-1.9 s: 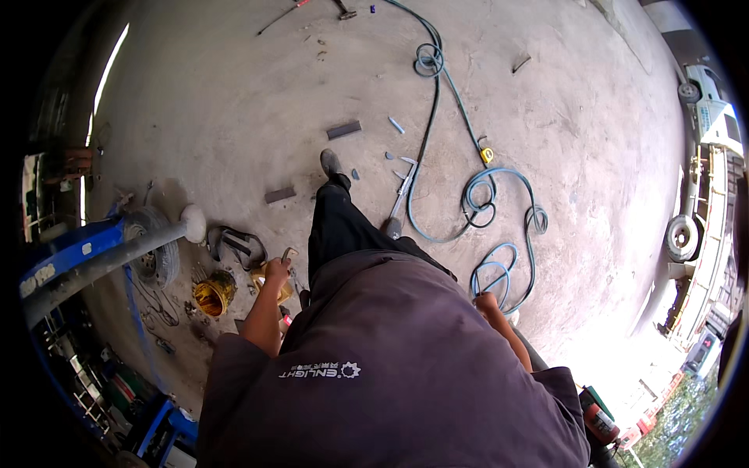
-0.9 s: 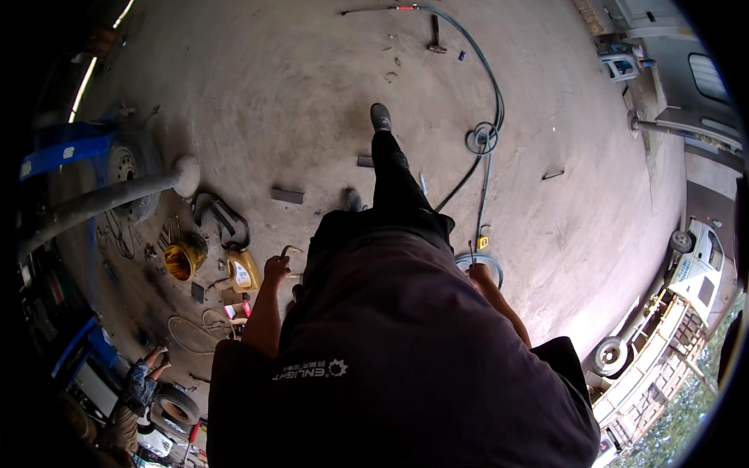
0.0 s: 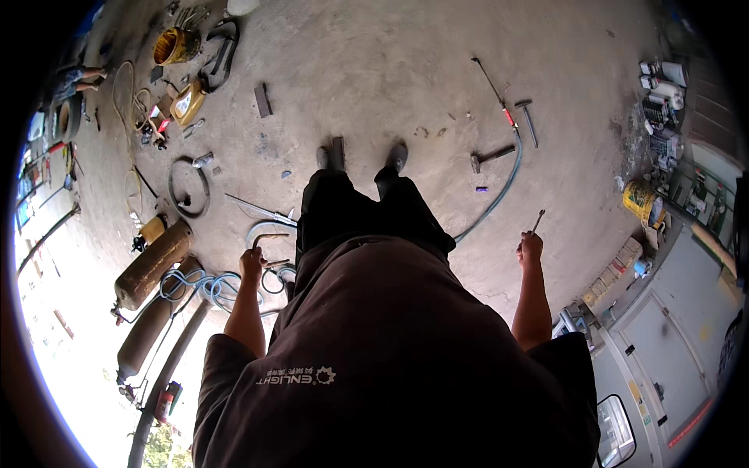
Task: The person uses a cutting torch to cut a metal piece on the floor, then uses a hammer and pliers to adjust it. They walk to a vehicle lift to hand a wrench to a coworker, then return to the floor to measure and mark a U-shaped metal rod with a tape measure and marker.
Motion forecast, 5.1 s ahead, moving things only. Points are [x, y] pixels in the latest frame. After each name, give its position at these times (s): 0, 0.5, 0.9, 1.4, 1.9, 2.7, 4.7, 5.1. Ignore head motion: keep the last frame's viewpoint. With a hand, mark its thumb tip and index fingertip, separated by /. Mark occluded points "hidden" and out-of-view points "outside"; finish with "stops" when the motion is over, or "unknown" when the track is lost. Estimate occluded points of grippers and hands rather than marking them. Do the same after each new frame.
U-shaped metal rod: [262, 238] [300, 270] [316, 239] [389, 194] [377, 186] [369, 189] [373, 159] [370, 158]
metal wrench: [537, 222] [491, 191] [520, 214] [450, 176] [397, 153] [408, 158] [394, 155] [395, 154]
dark steel channel piece: [338, 152] [338, 152] [338, 152] [338, 152] [338, 152] [397, 158] [384, 153] [385, 156]
left hand: [259, 247]/[261, 255] [300, 281]/[302, 286] [323, 249]/[322, 254] [392, 200]/[392, 204] [376, 193]/[372, 191] [368, 197]/[365, 196] [373, 167]/[369, 164] [387, 175]/[391, 177]
right hand: [522, 232]/[526, 237] [487, 210]/[490, 214] [520, 231]/[523, 234] [454, 147]/[459, 145] [415, 155]/[408, 150] [418, 161]/[412, 157] [406, 155]/[400, 153] [408, 155]/[403, 153]

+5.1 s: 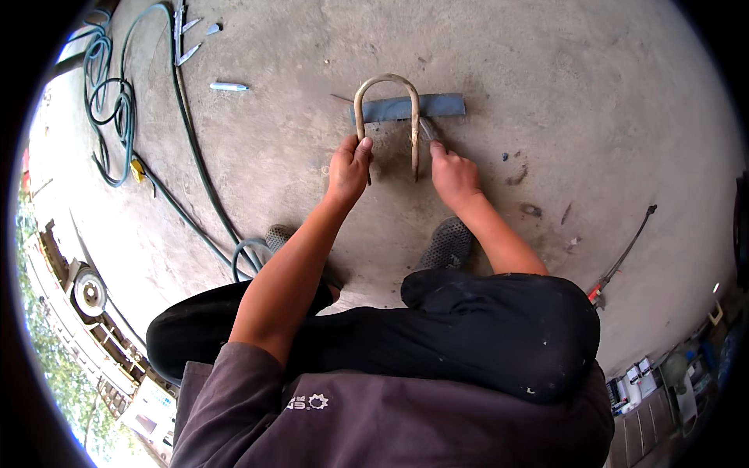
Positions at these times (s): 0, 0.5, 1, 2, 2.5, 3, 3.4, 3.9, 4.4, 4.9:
U-shaped metal rod: [387, 78] [406, 87] [406, 93] [404, 95] [405, 95] [407, 97] [414, 99] [410, 120] [418, 100] [408, 99]
metal wrench: [428, 131] [453, 134] [455, 137] [453, 136] [454, 137] [460, 140] [462, 157] stops
light blue marker: [229, 87] [229, 87] [229, 87] [229, 87] [229, 87] [229, 87] [229, 87] [229, 86] [288, 61] [453, 96]
left hand: [368, 138]/[370, 150] [386, 148]/[390, 167] [386, 156]/[391, 173] [385, 157]/[389, 174] [387, 156]/[391, 175] [393, 156]/[397, 173] [400, 161]/[406, 178] [411, 162]/[415, 178] [410, 161]/[414, 179] [393, 162]/[400, 180]
right hand: [440, 160]/[437, 145] [457, 160]/[459, 150] [459, 162]/[462, 152] [459, 161]/[461, 151] [459, 162]/[461, 151] [478, 161]/[488, 147] [442, 63]/[449, 50] [231, 87]/[244, 74] [264, 63]/[266, 61] [459, 67]/[457, 82]

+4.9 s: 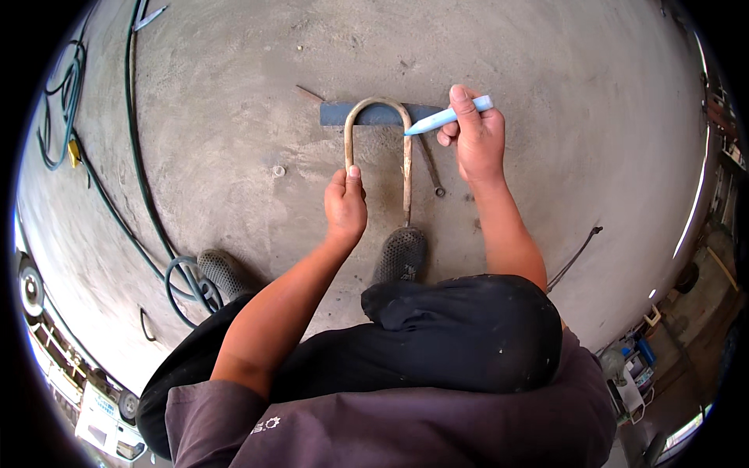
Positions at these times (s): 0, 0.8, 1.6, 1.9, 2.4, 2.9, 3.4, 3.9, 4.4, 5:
light blue marker: [447, 116] [437, 124] [407, 131] [424, 128] [424, 129] [425, 129] [399, 136] [390, 138] [390, 141] [388, 156]
right hand: [457, 85]/[446, 98] [431, 120]/[434, 107] [400, 132]/[408, 126] [420, 130]/[423, 123] [417, 131]/[424, 122] [418, 130]/[425, 119] [393, 135]/[398, 127] [380, 137]/[389, 132] [384, 143]/[389, 140] [384, 157]/[387, 152]

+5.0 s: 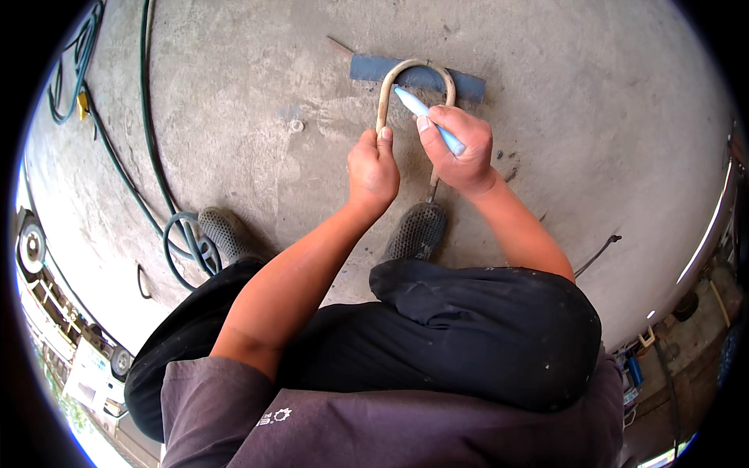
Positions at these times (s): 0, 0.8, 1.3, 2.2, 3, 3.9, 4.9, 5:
U-shaped metal rod: [419, 63] [418, 63] [417, 63] [418, 65] [418, 65] [421, 59] [432, 85] [436, 91]
light blue marker: [427, 118] [436, 97] [442, 140] [433, 96] [418, 107] [504, 148] [458, 174] [455, 176]
left hand: [385, 128]/[385, 148] [384, 128]/[386, 151] [384, 129]/[383, 149] [383, 130]/[382, 151] [381, 130]/[380, 151] [383, 124]/[385, 150] [380, 145]/[377, 170] [383, 150]/[377, 175]
right hand: [420, 120]/[424, 116] [426, 116]/[431, 117] [430, 131]/[439, 138] [423, 110]/[424, 108] [417, 122]/[419, 117] [504, 141]/[499, 137] [446, 152]/[449, 163] [437, 158]/[444, 175]

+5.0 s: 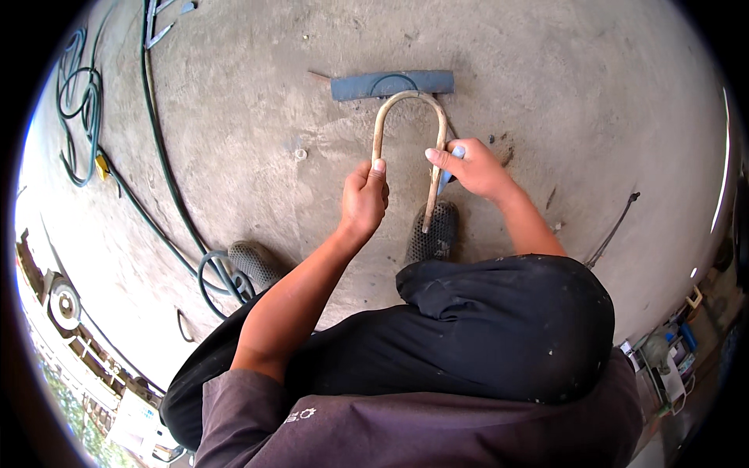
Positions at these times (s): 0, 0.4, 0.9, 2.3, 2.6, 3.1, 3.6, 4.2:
U-shaped metal rod: [412, 95] [431, 94] [473, 104] [491, 114] [490, 113] stops
dark steel channel piece: [392, 84] [392, 84] [392, 84] [339, 51] [309, 43] [317, 45] [311, 59] [312, 69]
light blue marker: [451, 167] [458, 167] [481, 187] [488, 187] [492, 186] [495, 185] [496, 183] [499, 180]
left hand: [379, 159]/[379, 183] [391, 158]/[392, 178] [385, 136]/[373, 113] [287, 81]/[272, 59] [254, 105]/[238, 77] [270, 31]/[272, 32] [261, 77]/[259, 75] [260, 85]/[259, 64]
right hand: [428, 154]/[441, 170] [437, 155]/[448, 172] [468, 164]/[475, 179] [480, 161]/[487, 177] [484, 161]/[492, 176] [488, 162]/[494, 176] stops

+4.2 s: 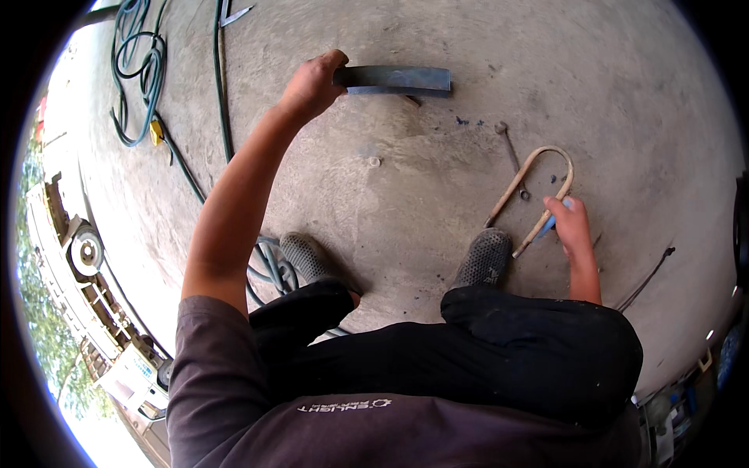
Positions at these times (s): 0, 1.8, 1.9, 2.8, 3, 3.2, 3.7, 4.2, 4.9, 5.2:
U-shaped metal rod: [552, 150] [441, 59] [441, 60] [444, 58] [445, 58] [445, 63] [443, 139] stops
dark steel channel piece: [396, 81] [448, 79] stops
light blue marker: [554, 219] [483, 139] [483, 139] [485, 137] [484, 138] [488, 146] [487, 210] [519, 190] [539, 209] [539, 209]
left hand: [342, 86]/[344, 65] [410, 125]/[420, 152] [411, 125]/[420, 152] [411, 131]/[421, 158] [411, 131]/[422, 156] [411, 140]/[421, 169] [418, 195]/[420, 216] [374, 198]/[361, 203] [173, 129]/[164, 139] [173, 128]/[164, 138]
right hand: [547, 197]/[554, 213] [464, 120]/[480, 137] [464, 121]/[479, 138] [465, 121]/[482, 139] [464, 122]/[480, 141] [468, 136]/[479, 152] [466, 193]/[481, 204] [504, 176]/[510, 178] [546, 341]/[554, 338] [542, 377]/[550, 377]

